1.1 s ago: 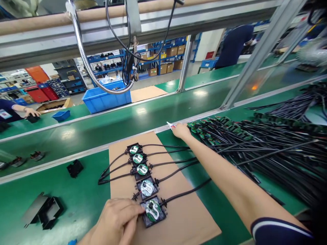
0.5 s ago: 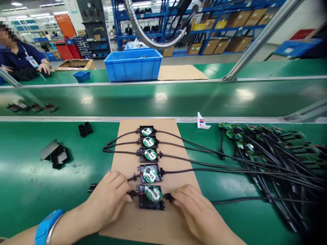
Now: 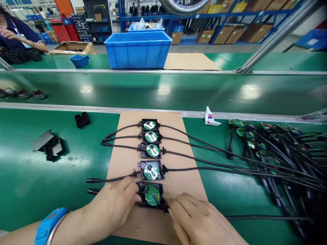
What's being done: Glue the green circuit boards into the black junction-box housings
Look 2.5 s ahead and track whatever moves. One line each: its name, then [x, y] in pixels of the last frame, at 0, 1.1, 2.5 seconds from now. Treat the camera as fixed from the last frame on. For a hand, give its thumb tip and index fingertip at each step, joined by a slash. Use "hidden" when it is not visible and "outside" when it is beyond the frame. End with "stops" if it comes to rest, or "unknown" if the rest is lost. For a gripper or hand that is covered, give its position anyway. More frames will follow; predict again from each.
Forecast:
round green circuit board with black cables: [152, 195] [152, 191] [152, 187]
left hand: [135, 193]/[138, 196] [127, 203]/[144, 187] [152, 221]/[157, 198]
right hand: [179, 215]/[174, 221] [161, 213]/[152, 197] [170, 202]/[166, 209]

